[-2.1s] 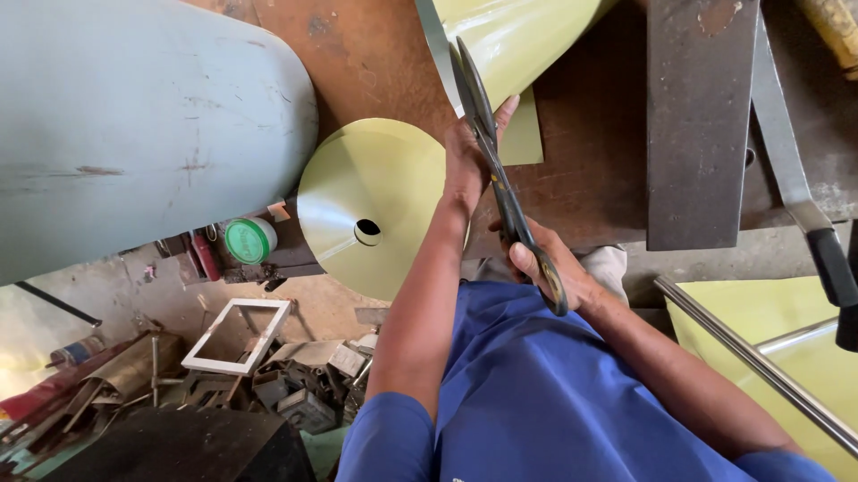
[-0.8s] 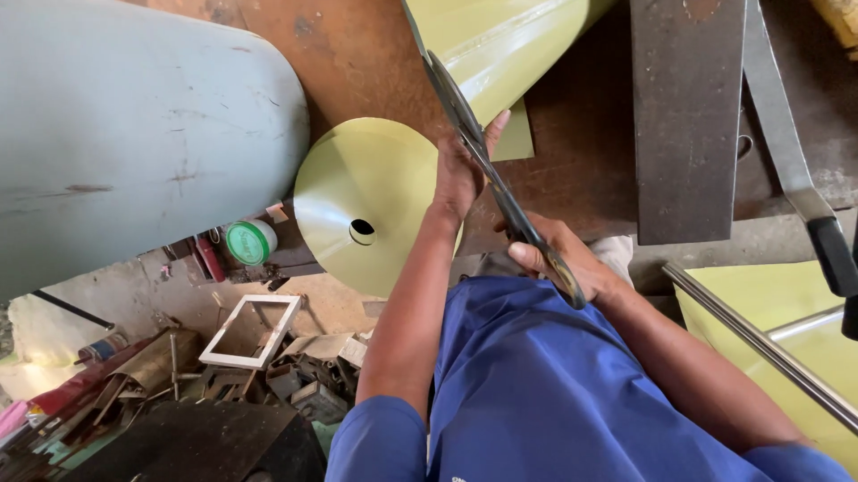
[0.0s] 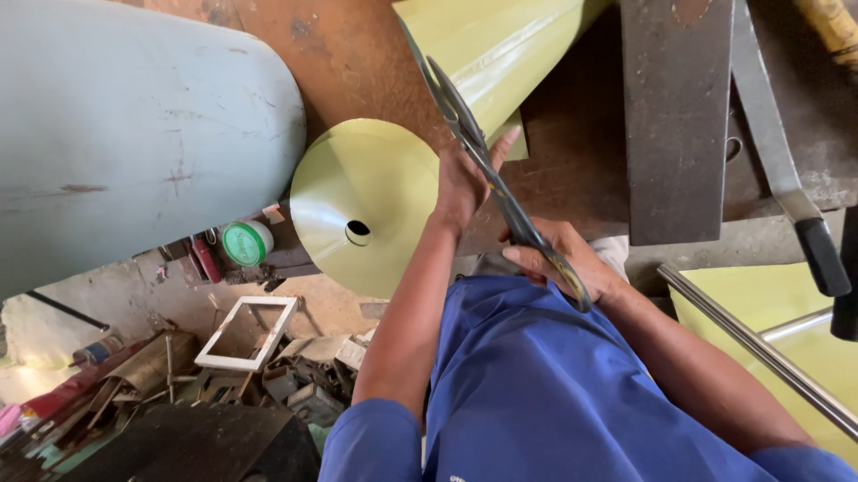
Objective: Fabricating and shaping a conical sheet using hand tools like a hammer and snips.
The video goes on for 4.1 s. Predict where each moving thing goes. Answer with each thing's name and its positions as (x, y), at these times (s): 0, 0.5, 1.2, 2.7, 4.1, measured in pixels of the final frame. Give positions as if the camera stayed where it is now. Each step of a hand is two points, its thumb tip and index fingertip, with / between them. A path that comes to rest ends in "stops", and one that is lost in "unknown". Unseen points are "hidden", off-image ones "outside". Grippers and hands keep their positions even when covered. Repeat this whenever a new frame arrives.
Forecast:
black-handled tin snips: (496, 181) (497, 185) (508, 197) outside outside
tall yellow-green sheet metal cone: (504, 54) (499, 47) (501, 53) outside outside
flat metal bar with black grip: (770, 145) (770, 145) (770, 145) (770, 145) (847, 139)
left hand: (506, 130)/(497, 135) (502, 135)/(493, 151) (507, 147)/(505, 137) outside outside
right hand: (505, 255)/(502, 246) (523, 259)/(502, 243) (522, 264)/(521, 261) outside outside

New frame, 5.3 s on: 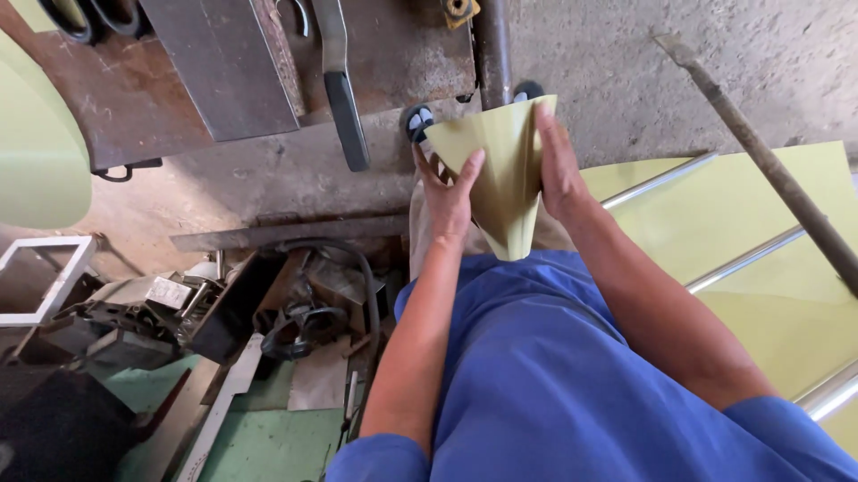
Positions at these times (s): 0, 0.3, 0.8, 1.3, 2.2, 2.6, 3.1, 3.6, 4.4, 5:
tall yellow-green sheet metal cone: (501, 167) (497, 168) (495, 164) (493, 154) (490, 152) (491, 163) (496, 159) (496, 171) (495, 156) (498, 149)
left hand: (483, 157)/(421, 138) (475, 154)/(425, 147) (509, 143)/(436, 129) (482, 139)/(430, 128) (496, 139)/(422, 130) (490, 141)/(430, 126) (490, 147)/(434, 132) (489, 149)/(435, 135) (486, 130)/(416, 125) (486, 127)/(416, 128)
right hand: (546, 109)/(521, 114) (545, 108)/(519, 113) (560, 97)/(522, 103) (527, 100)/(527, 101) (525, 100)/(535, 101) (521, 106)/(546, 106) (520, 109)/(548, 110) (519, 108)/(546, 105) (523, 100)/(545, 103) (526, 94)/(543, 101)

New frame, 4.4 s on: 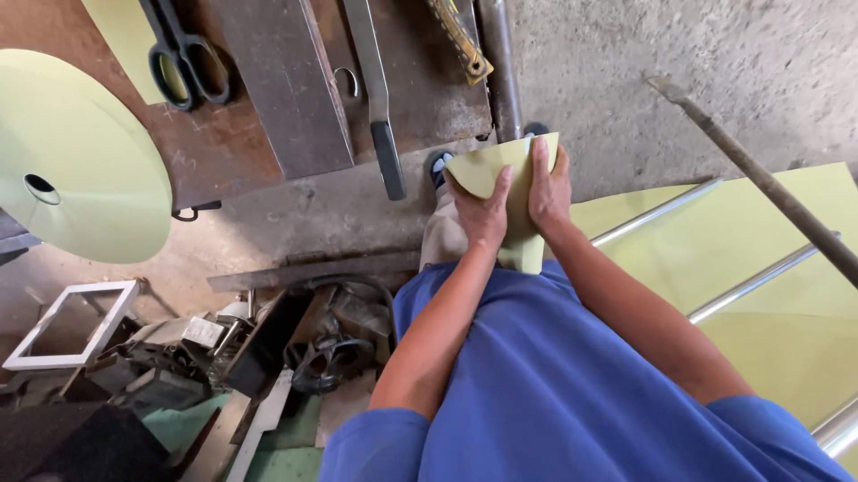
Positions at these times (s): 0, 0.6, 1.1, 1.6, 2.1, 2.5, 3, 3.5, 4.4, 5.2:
left hand: (510, 170)/(442, 167) (510, 168)/(443, 171) (508, 172)/(445, 168) (509, 171)/(435, 176) (519, 169)/(436, 172) (508, 170)/(444, 162) (501, 166)/(450, 158) (521, 173)/(441, 173) (511, 171)/(459, 158) (524, 167)/(449, 162)

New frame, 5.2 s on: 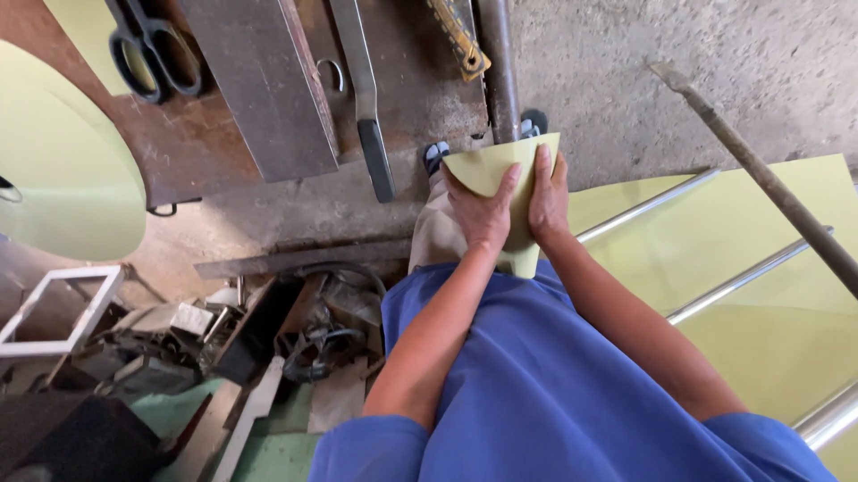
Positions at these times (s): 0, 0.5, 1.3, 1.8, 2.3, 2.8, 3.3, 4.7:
left hand: (518, 170)/(441, 161) (506, 175)/(444, 163) (510, 175)/(436, 169) (500, 170)/(451, 158) (496, 168)/(448, 158) (513, 165)/(437, 163) (508, 165)/(436, 160) (516, 163)/(436, 159)
right hand: (546, 150)/(552, 147) (530, 156)/(555, 156) (527, 150)/(550, 151) (532, 151)/(558, 149) (528, 149)/(561, 143) (539, 148)/(551, 145) stops

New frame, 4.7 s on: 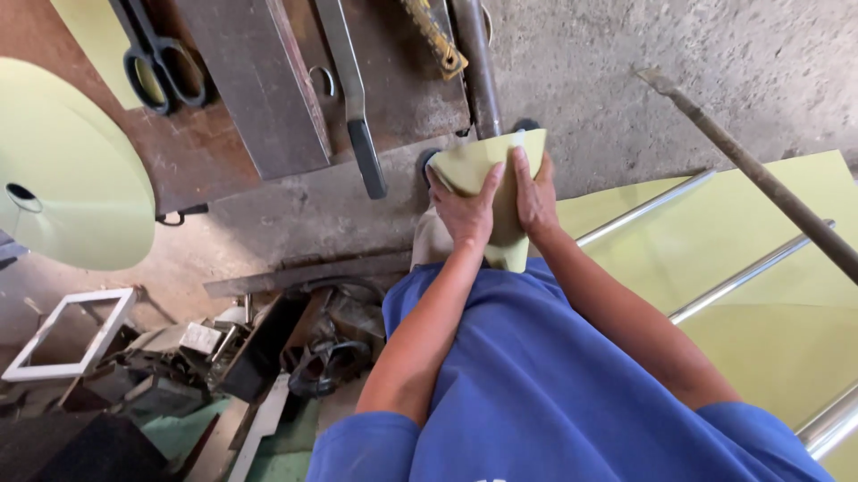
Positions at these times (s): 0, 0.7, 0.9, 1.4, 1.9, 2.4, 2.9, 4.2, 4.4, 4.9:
left hand: (502, 168)/(428, 167) (489, 172)/(423, 170) (497, 169)/(428, 165) (494, 171)/(444, 156) (479, 153)/(428, 168) (506, 169)/(419, 169) (495, 169)/(421, 166) (493, 159)/(419, 162) (490, 163)/(426, 162) (486, 164)/(426, 162)
right hand: (521, 154)/(541, 149) (517, 150)/(537, 147) (522, 147)/(527, 156) (522, 148)/(536, 157) (524, 135)/(545, 147) (537, 138)/(529, 146) (533, 143)/(532, 151) (530, 143)/(541, 147) (528, 144)/(544, 145) (523, 143)/(546, 140)

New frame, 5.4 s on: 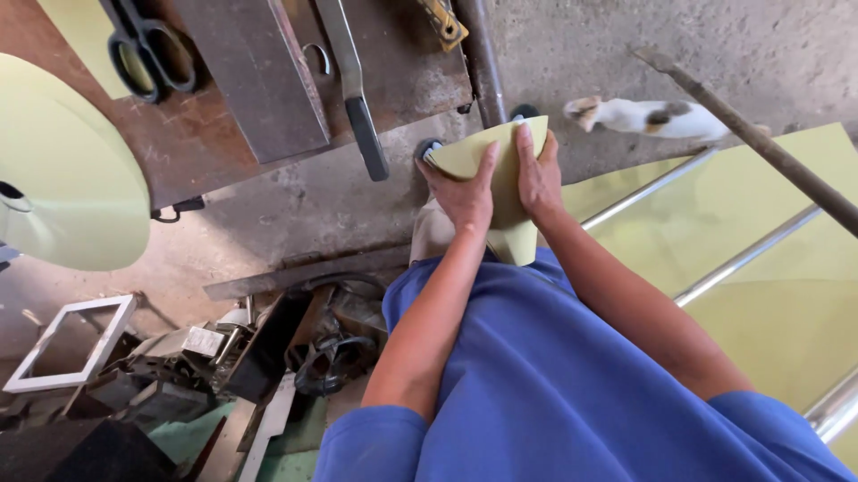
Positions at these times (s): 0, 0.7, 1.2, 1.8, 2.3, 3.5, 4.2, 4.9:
tall yellow-green sheet metal cone: (501, 182) (505, 185) (504, 180) (504, 183) (504, 175) (510, 157) (507, 178) (502, 178)
left hand: (497, 148)/(416, 156) (487, 147)/(427, 147) (487, 145)/(423, 151) (490, 156)/(427, 161) (505, 149)/(428, 154) (499, 142)/(447, 140) (486, 145)/(436, 147) (483, 146)/(432, 151)

